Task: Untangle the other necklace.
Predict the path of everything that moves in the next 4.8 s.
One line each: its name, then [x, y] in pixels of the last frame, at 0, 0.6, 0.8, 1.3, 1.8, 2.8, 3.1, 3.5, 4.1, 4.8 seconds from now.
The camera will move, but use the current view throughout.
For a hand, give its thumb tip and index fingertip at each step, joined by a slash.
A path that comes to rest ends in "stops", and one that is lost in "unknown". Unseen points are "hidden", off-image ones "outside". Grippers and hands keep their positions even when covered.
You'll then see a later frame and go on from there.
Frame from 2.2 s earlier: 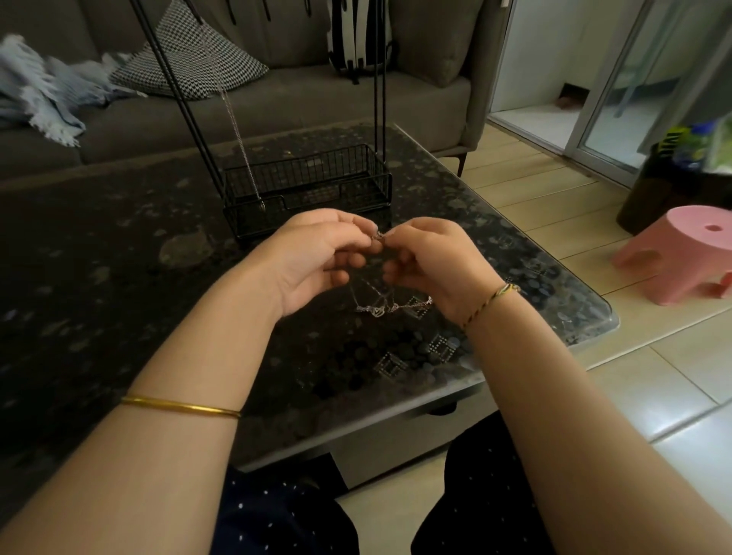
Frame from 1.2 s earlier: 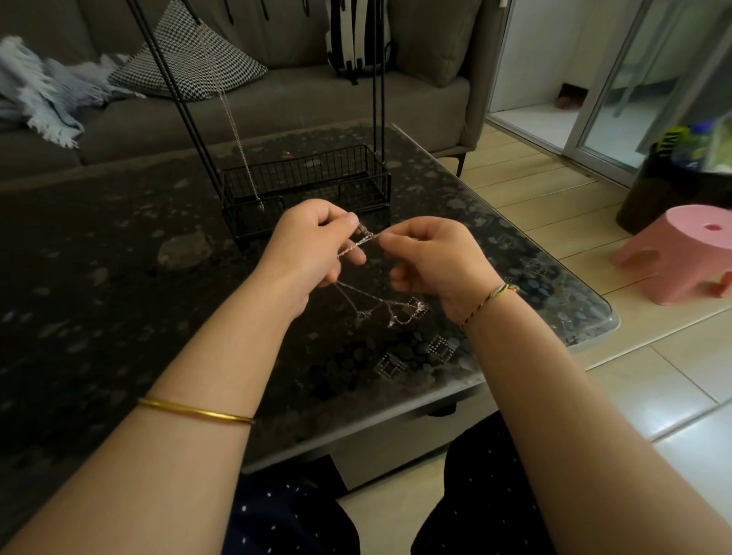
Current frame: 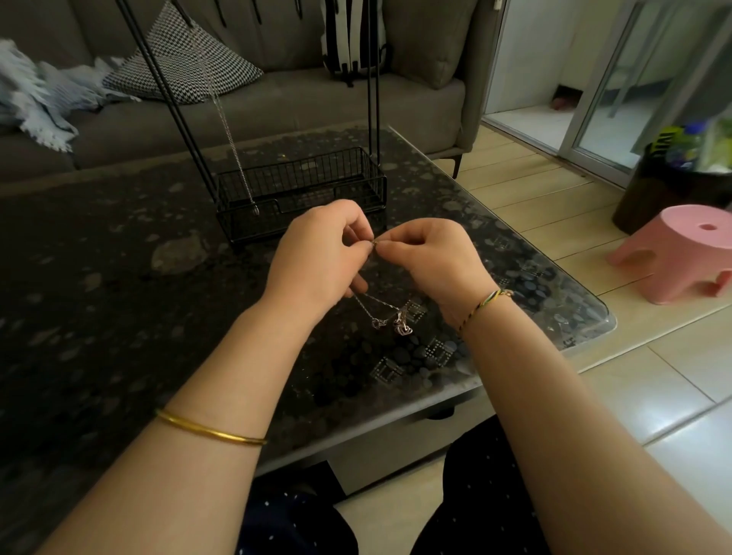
left hand: [366, 235]/[374, 234] [367, 238]/[382, 236] [364, 239]/[370, 237] [359, 240]/[358, 228] [367, 239]/[372, 237] [372, 239]/[377, 233] [373, 241]/[375, 238] [376, 244]/[382, 239] [361, 240]/[366, 241] [358, 234]/[360, 241]
right hand: [376, 238]/[372, 243] [382, 241]/[378, 239] [378, 242]/[376, 236] [379, 238]/[378, 238] [375, 238]/[376, 239] [383, 231]/[381, 237] [375, 233]/[373, 235] [379, 228]/[376, 231] [375, 241]/[373, 236] [367, 245]/[370, 261]

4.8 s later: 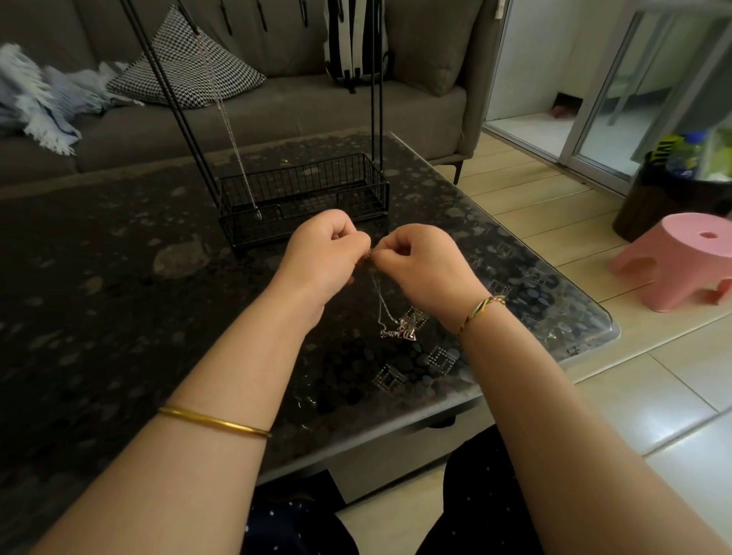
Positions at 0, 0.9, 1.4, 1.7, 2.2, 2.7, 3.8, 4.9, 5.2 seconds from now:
tangled silver necklace: [383, 304] [381, 303] [379, 303] [373, 300] [377, 299] [374, 301] [372, 313] stops
left hand: [361, 241]/[363, 247] [356, 248]/[358, 247] [352, 243]/[359, 243] [341, 241]/[348, 242] [344, 230]/[349, 232] [346, 236]/[351, 239] [360, 254]/[363, 253] [347, 252]/[357, 254] [354, 260]/[365, 260]
right hand: [371, 252]/[373, 268] [382, 252]/[379, 255] [356, 254]/[363, 254] [374, 242]/[372, 254] [385, 241]/[382, 244] [361, 252]/[359, 251] [372, 260]/[368, 253] [368, 262]/[366, 246] [374, 269]/[361, 255]

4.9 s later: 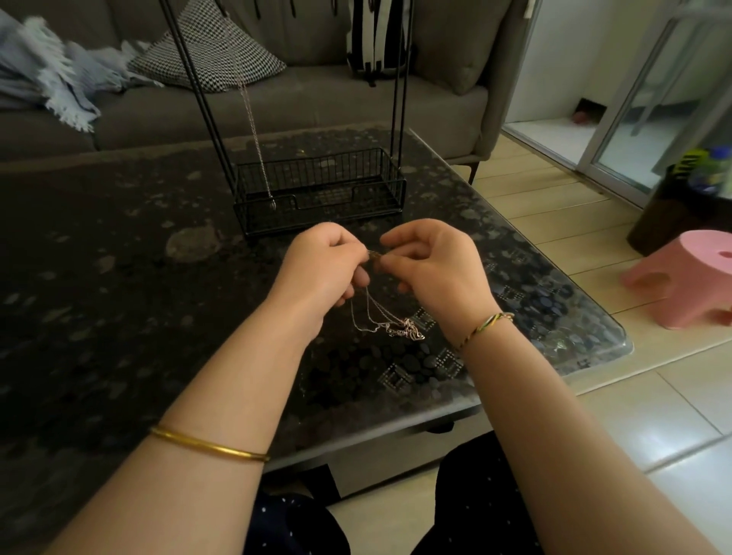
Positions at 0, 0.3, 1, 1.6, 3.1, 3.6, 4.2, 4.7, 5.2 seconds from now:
tangled silver necklace: [381, 311] [378, 309] [387, 308] [387, 304] [393, 305] [386, 298] [389, 269] [396, 274] [403, 279]
left hand: [361, 247]/[371, 249] [368, 255]/[379, 255] [369, 258]/[384, 251] [376, 242]/[387, 244] [383, 250]/[392, 249] [364, 219]/[374, 226] [363, 225]/[370, 238] [365, 239]/[364, 231] [396, 274]/[401, 273]
right hand: [382, 258]/[381, 241] [387, 266]/[375, 251] [403, 243]/[395, 251] [410, 251]/[402, 241] [397, 242]/[397, 237] [385, 258]/[378, 255] [424, 231]/[415, 237] [406, 236]/[388, 262] [405, 229]/[391, 256]

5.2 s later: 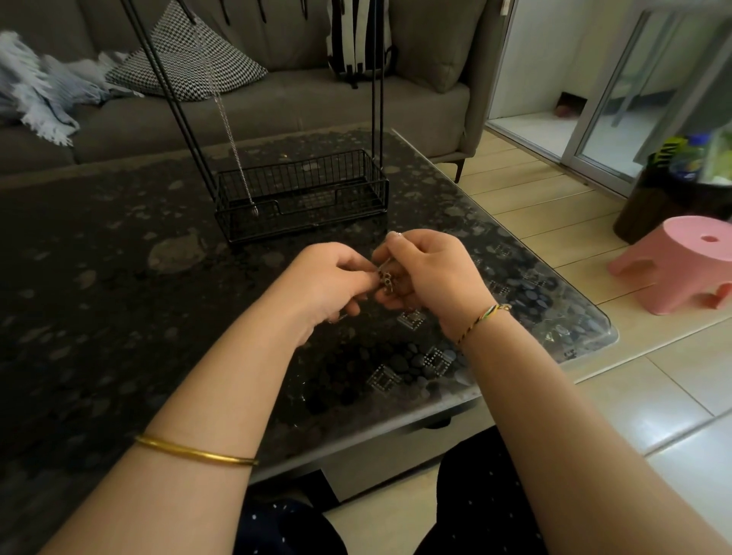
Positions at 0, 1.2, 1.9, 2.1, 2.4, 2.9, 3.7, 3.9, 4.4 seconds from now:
tangled silver necklace: [387, 280] [362, 278] [364, 272] [360, 275] [369, 258] [363, 273] stops
left hand: [379, 276]/[384, 274] [361, 254]/[372, 253] [356, 250]/[367, 254] [359, 250]/[370, 252] [360, 250]/[369, 253] [354, 250]/[363, 252] [351, 249]/[362, 254] [356, 250]/[365, 247] [356, 246]/[375, 246]
right hand: [387, 231]/[374, 259] [373, 252]/[372, 262] [390, 263]/[377, 264] [360, 258]/[363, 265] [352, 266]/[355, 263] [373, 255]/[362, 263] [381, 249]/[371, 255] [382, 247]/[371, 252] [390, 236]/[380, 239]

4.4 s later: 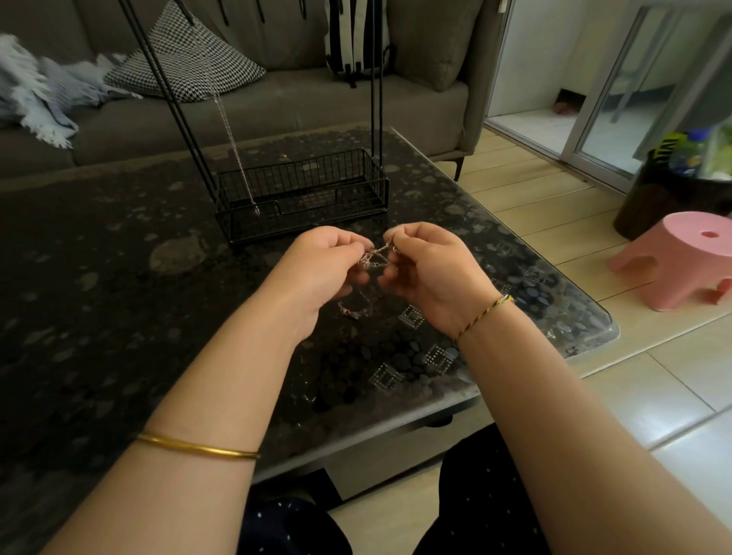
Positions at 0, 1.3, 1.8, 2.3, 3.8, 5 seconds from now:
tangled silver necklace: [366, 275] [363, 287] [358, 290] [360, 293] [357, 275] [360, 273]
left hand: [357, 245]/[376, 245] [342, 238]/[362, 240] [343, 231]/[364, 238] [353, 237]/[370, 241] [344, 237]/[353, 244] [334, 230]/[342, 230]
right hand: [391, 235]/[381, 238] [386, 240]/[376, 243] [362, 251]/[362, 251] [380, 234]/[376, 237] [389, 233]/[388, 235] [406, 232]/[399, 238]

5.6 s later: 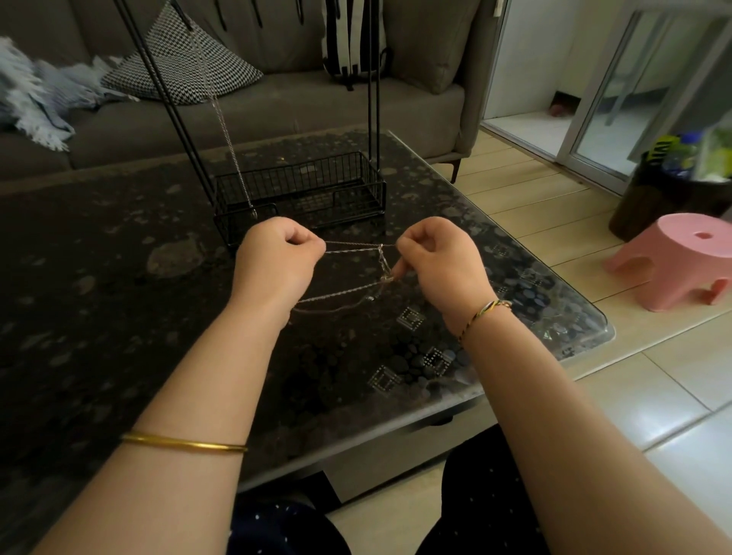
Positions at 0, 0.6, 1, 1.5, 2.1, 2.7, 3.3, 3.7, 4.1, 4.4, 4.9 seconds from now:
tangled silver necklace: [360, 277] [366, 273] [361, 274] [361, 281] [356, 269] [344, 271] [330, 274] [335, 286] [362, 291] [361, 295] [354, 280]
left hand: [319, 235]/[323, 239] [289, 256]/[300, 255] [301, 242]/[298, 254] [309, 236]/[338, 251] [306, 224]/[327, 265] [308, 207]/[304, 240] [286, 207]/[282, 233] [285, 252]/[289, 254] [369, 282]/[372, 267] [365, 273]/[370, 269] [344, 259]/[356, 258]
right hand: [405, 234]/[398, 241] [414, 234]/[407, 239] [420, 230]/[413, 237] [425, 244]/[415, 248] [387, 270]/[376, 251] [388, 267]/[360, 255] [366, 296]/[360, 288] [380, 266]/[369, 270] [376, 257]/[363, 264] [373, 247]/[360, 255] [376, 248]/[363, 252]

